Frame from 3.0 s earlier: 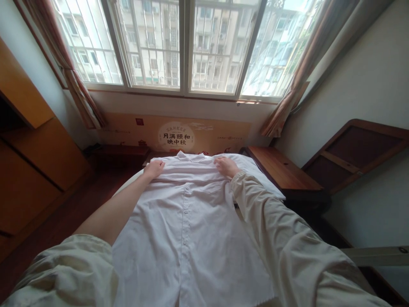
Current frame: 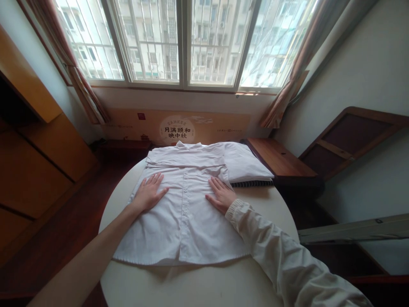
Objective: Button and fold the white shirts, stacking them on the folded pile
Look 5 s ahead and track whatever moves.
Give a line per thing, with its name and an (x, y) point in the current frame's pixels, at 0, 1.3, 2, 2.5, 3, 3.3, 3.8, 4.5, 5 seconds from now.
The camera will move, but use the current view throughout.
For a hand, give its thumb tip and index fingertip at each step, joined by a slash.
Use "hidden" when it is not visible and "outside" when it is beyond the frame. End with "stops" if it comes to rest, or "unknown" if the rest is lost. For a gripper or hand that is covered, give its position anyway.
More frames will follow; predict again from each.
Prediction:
white button-up shirt: (183, 193) (180, 196) (182, 196) (183, 197) (186, 197) (191, 197) (193, 197) (190, 196) (190, 195)
left hand: (167, 188)/(164, 176) (156, 163)/(151, 165) (170, 159)/(168, 156) (176, 182)/(176, 172) (171, 208)/(168, 209) (183, 217)/(180, 217) (188, 214)/(193, 202) (186, 231)/(198, 202) (186, 231)/(198, 202)
right hand: (206, 196)/(209, 180) (176, 168)/(179, 157) (182, 159)/(179, 159) (179, 159)/(182, 159) unknown

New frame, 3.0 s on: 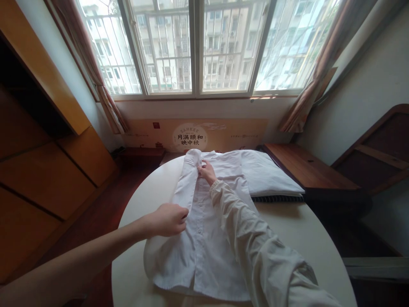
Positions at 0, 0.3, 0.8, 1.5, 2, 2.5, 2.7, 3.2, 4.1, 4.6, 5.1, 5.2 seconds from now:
left hand: (184, 223)/(180, 224) (197, 234)/(193, 234) (203, 232)/(208, 218) (201, 252)/(214, 219) (201, 252)/(213, 219) (199, 273)/(218, 239) (196, 278)/(217, 246) (196, 205)/(200, 186) stops

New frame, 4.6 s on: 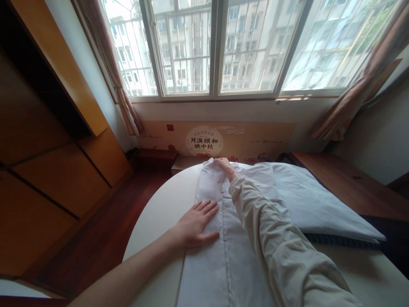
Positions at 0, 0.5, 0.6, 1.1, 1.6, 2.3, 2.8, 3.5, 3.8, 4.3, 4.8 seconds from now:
right hand: (213, 161)/(215, 164) (216, 167)/(214, 164) (217, 169)/(214, 166) (218, 169)/(215, 169) (216, 163)/(216, 164) (215, 162)/(214, 162) (215, 166)/(212, 164) (218, 172)/(213, 165) (220, 174)/(216, 168) (220, 179)/(216, 171) (219, 190)/(218, 179)

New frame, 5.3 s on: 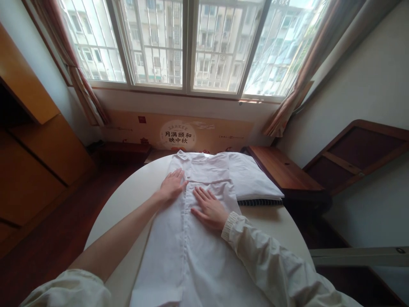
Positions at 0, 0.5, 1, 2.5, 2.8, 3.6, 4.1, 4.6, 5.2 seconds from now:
white button-up shirt: (194, 213) (193, 214) (194, 215) (197, 215) (198, 214) (193, 216) (190, 217) (185, 220) (184, 218)
left hand: (188, 181)/(184, 172) (185, 183)/(182, 172) (186, 193)/(183, 180) (190, 209)/(194, 191) (191, 209)/(194, 191) (194, 187)/(194, 192) (214, 199)/(211, 201) (198, 198)/(196, 203) (190, 203)/(187, 209)

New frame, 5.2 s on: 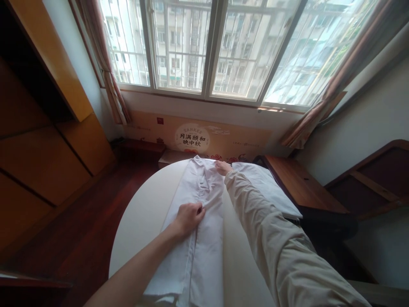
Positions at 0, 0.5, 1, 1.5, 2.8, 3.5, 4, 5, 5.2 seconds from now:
left hand: (205, 209)/(201, 214) (205, 210)/(201, 215) (204, 210)/(201, 215) (204, 210)/(200, 215) (204, 208)/(200, 214) (200, 207)/(197, 210) (200, 208)/(197, 213) (203, 229)/(205, 206) (205, 222)/(204, 200)
right hand: (216, 166)/(213, 163) (214, 170)/(213, 169) (214, 170)/(212, 166) (213, 164)/(213, 163) (214, 167)/(211, 167) (209, 168)/(209, 167) (205, 169)/(206, 172) (201, 174)/(201, 167) (202, 179)/(202, 171)

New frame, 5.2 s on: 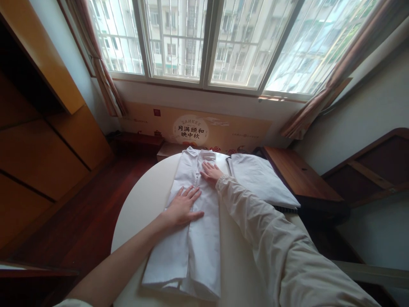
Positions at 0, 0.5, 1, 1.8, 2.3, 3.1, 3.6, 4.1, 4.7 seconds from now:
left hand: (204, 213)/(203, 192) (200, 194)/(204, 183) (197, 238)/(201, 215) (199, 232)/(200, 230) (203, 197)/(205, 180) (202, 196)/(207, 187) stops
right hand: (201, 172)/(200, 164) (207, 207)/(205, 191) (205, 221)/(204, 201) (204, 229)/(203, 205) (213, 231)/(210, 212) (208, 166)/(210, 161) (217, 156)/(216, 155) (217, 154)/(215, 155) (206, 153)/(207, 153)

